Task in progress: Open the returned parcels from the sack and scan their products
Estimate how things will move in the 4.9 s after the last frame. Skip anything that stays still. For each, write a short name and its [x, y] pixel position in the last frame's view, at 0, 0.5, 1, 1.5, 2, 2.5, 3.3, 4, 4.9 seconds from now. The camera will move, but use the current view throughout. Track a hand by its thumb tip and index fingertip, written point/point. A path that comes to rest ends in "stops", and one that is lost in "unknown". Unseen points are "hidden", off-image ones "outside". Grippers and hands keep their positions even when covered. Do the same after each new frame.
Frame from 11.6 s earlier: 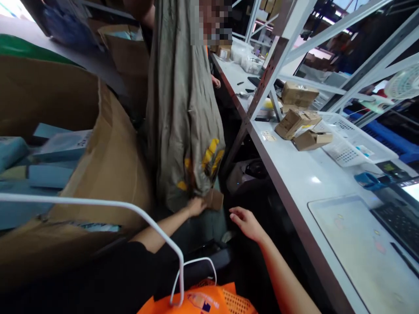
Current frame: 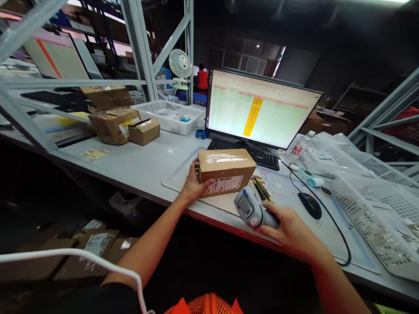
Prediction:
brown cardboard parcel with shipping label: [226, 172] [219, 174] [217, 173] [218, 172] [220, 171] [216, 178] [216, 178] [217, 178] [204, 166]
gray handheld barcode scanner: [254, 211] [279, 185] [282, 179] stops
yellow and black utility knife: [261, 190] [261, 190] [261, 190] [261, 190] [262, 188] [260, 172] [261, 172] [262, 177] [277, 185]
left hand: [212, 178]/[197, 157] [204, 181]/[192, 160] [203, 183]/[191, 162] [203, 183]/[191, 161] [204, 185]/[195, 162] [197, 188]/[200, 172] [198, 188]/[201, 173] [201, 187]/[201, 174] [218, 227]/[205, 198]
right hand: [256, 222]/[255, 206] [276, 190]/[284, 189] [265, 164]/[263, 161] [261, 161]/[260, 161] [254, 183]/[253, 177] [257, 173]/[250, 164] [256, 174]/[252, 161] [257, 181]/[248, 169] [267, 183]/[267, 173]

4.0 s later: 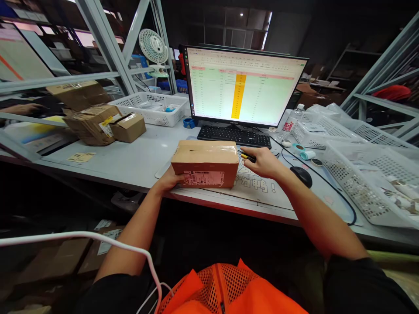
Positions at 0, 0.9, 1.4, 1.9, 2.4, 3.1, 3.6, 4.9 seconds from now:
brown cardboard parcel with shipping label: [206, 164] [191, 154] [192, 158] [200, 162] [202, 162] [209, 168] [207, 166] [206, 161]
yellow and black utility knife: [249, 157] [265, 162] [237, 150] [241, 150] [248, 163] [212, 128] [229, 132] [253, 173]
left hand: [191, 175]/[191, 163] [213, 209]/[196, 185] [176, 158]/[165, 146] [187, 171]/[189, 161] [188, 171]/[188, 162] [189, 174]/[185, 153] [188, 174]/[185, 152] [206, 161]/[200, 155]
right hand: [245, 162]/[236, 152] [256, 163]/[256, 153] [232, 152]/[230, 144] [235, 152]/[229, 148] [240, 163]/[235, 154] [180, 144]/[180, 146] [198, 148]/[198, 148] [211, 131]/[217, 140]

